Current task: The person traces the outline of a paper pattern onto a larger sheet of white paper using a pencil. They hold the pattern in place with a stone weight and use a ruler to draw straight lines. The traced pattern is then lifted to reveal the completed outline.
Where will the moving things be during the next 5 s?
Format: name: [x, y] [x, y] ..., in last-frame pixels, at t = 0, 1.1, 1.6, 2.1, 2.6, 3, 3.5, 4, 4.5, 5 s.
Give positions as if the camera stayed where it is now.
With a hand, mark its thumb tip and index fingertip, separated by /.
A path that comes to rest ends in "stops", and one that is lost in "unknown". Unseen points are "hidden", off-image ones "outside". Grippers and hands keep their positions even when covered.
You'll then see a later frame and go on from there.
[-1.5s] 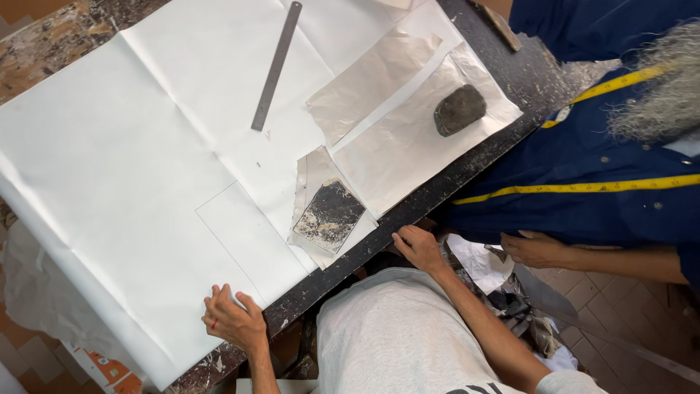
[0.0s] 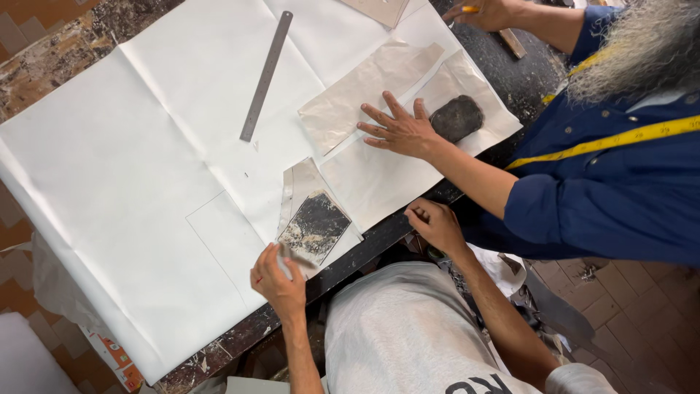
dark rounded stone weight: [457, 118] [457, 118] [457, 118] [457, 118] [457, 118] [463, 121] [447, 94] [389, 73] [373, 82] [375, 77]
yellow pen with blue end: [468, 10] [468, 10] [468, 10] [403, 40] [447, 41] [463, 104] [447, 77] [385, 56] [366, 66] [463, 59]
left hand: [288, 257]/[276, 245] [307, 220]/[301, 206] [337, 175]/[334, 160] [380, 124]/[372, 104] [382, 114]/[373, 94] [411, 136]/[377, 96] [397, 138]/[364, 91] [393, 138]/[351, 97] [389, 137]/[342, 90] [397, 116]/[364, 86]
right hand: [409, 212]/[410, 213] [379, 173]/[378, 162] [435, 107]/[436, 97] [419, 57]/[412, 41] [447, 67]/[446, 61] [469, 152]/[457, 101] [459, 123]/[449, 76] [402, 98]/[385, 57] [385, 108]/[367, 65] [448, 71]/[439, 64]

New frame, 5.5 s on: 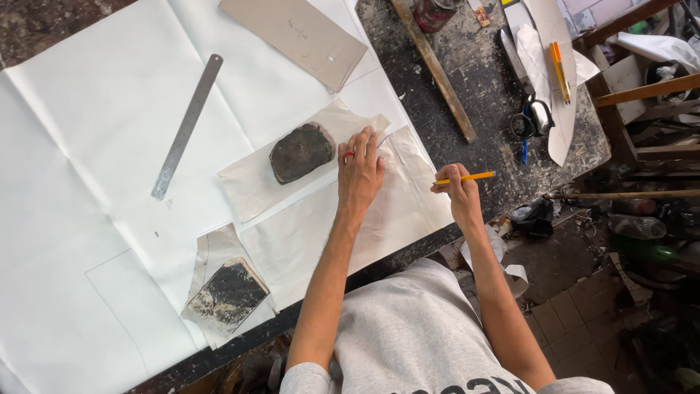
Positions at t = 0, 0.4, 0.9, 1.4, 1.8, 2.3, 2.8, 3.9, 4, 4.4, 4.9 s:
yellow pen with blue end: [464, 178] [444, 130] [384, 97] [367, 95] [366, 95] [367, 97] [369, 102] [374, 107] [373, 107] [384, 113] [382, 114]
left hand: [383, 159]/[375, 135] [388, 153]/[379, 131] [372, 150]/[360, 128] [368, 143]/[347, 121] [369, 143]/[348, 123] [370, 144]/[349, 124] [370, 146]/[351, 123] [371, 146]/[356, 129] [370, 146]/[356, 129] [370, 148]/[358, 133] [369, 148]/[361, 134]
right hand: [455, 166]/[440, 176] [422, 141]/[425, 136] [368, 113]/[366, 105] [352, 110]/[352, 102] [352, 109]/[351, 102] [352, 111]/[351, 104] [355, 116]/[354, 108] [360, 123]/[359, 116] [359, 122]/[359, 114] [369, 128]/[368, 120] [370, 130]/[367, 122]

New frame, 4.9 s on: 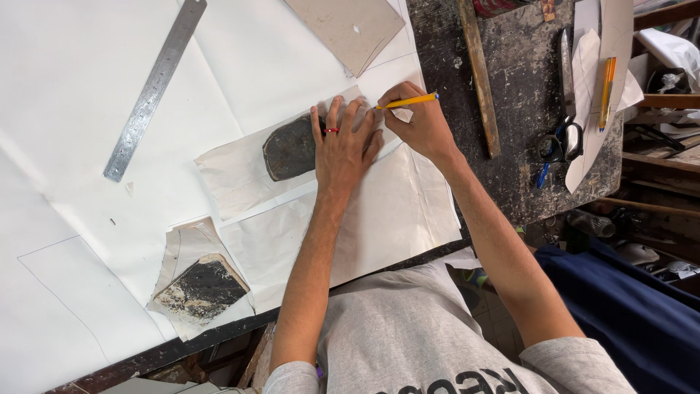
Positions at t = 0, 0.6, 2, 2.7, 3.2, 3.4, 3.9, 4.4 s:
yellow pen with blue end: [407, 102] [409, 101] [486, 176] [434, 120] [433, 112] [420, 107] stops
left hand: [378, 134]/[370, 114] [377, 135]/[368, 116] [352, 123]/[344, 106] [389, 154]/[386, 127] stops
right hand: [385, 114]/[384, 105] [384, 117]/[384, 104] [466, 179]/[470, 170] [416, 138]/[421, 120] [410, 118]/[408, 107] [397, 118]/[396, 107] [390, 122]/[390, 111] [392, 124]/[393, 113]

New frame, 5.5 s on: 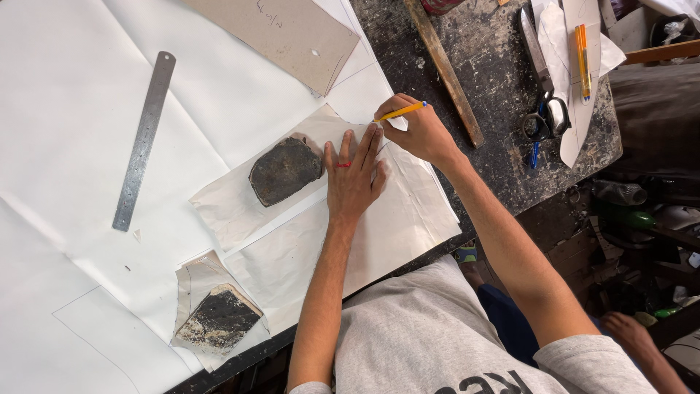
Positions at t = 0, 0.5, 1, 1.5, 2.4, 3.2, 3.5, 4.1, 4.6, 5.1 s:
yellow pen with blue end: [400, 113] [410, 110] [406, 112] [405, 115] [412, 122] [416, 128] [418, 133] [417, 149] stops
right hand: [379, 130]/[379, 120] [390, 126]/[389, 114] [385, 127]/[385, 116] [386, 130]/[386, 118] [391, 136]/[390, 123] [394, 138]/[393, 130] [397, 139]/[398, 130] [391, 145]/[398, 140] stops

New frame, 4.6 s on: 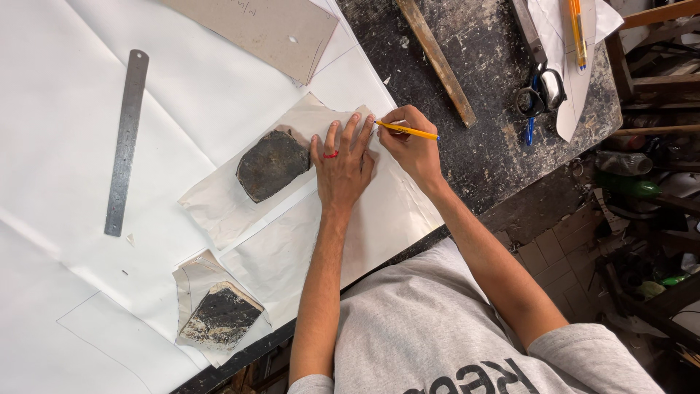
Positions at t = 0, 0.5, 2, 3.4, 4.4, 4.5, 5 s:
yellow pen with blue end: [407, 130] [407, 128] [391, 162] [374, 172] [363, 181] [356, 186] [351, 188]
left hand: [367, 151]/[372, 122] [364, 152]/[371, 122] [349, 148]/[358, 132] [321, 196]/[315, 173] [321, 197]/[312, 179] [318, 197]/[307, 185] [313, 200]/[308, 191]
right hand: [381, 128]/[386, 123] [381, 127]/[387, 121] [366, 157]/[372, 151] [351, 162]/[360, 160] [338, 176]/[344, 170] [332, 180]/[336, 174] [328, 181]/[332, 175]

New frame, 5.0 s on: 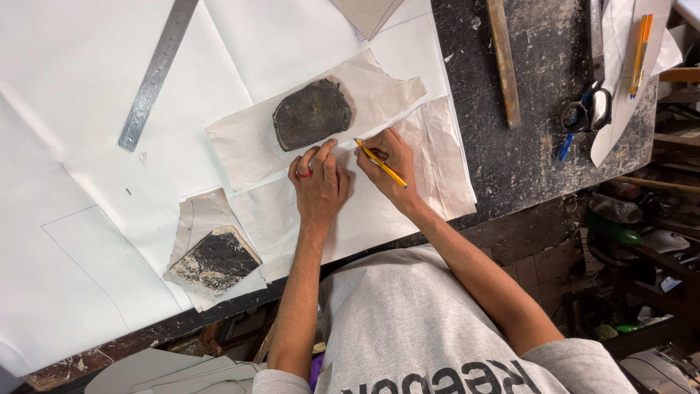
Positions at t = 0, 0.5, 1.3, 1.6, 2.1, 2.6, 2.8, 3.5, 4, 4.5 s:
yellow pen with blue end: [381, 163] [383, 162] [357, 175] [355, 175] [357, 174] [341, 181] [330, 186] [330, 184] [316, 190] [316, 191]
left hand: [336, 168]/[334, 157] [337, 167]/[335, 157] [296, 180]/[293, 158] [304, 182]/[302, 160] [304, 182]/[302, 159] [301, 181]/[295, 159] [297, 181]/[288, 161] [298, 180]/[289, 158] [287, 181]/[281, 164] [288, 179]/[279, 163]
right hand: [359, 151]/[365, 145] [359, 151]/[368, 145] [339, 161]/[345, 160] [337, 159]/[343, 159] [336, 158]/[344, 160] [322, 167]/[329, 167] [311, 172]/[320, 173] [311, 170]/[318, 171] [296, 178]/[302, 176] [294, 177]/[302, 177]

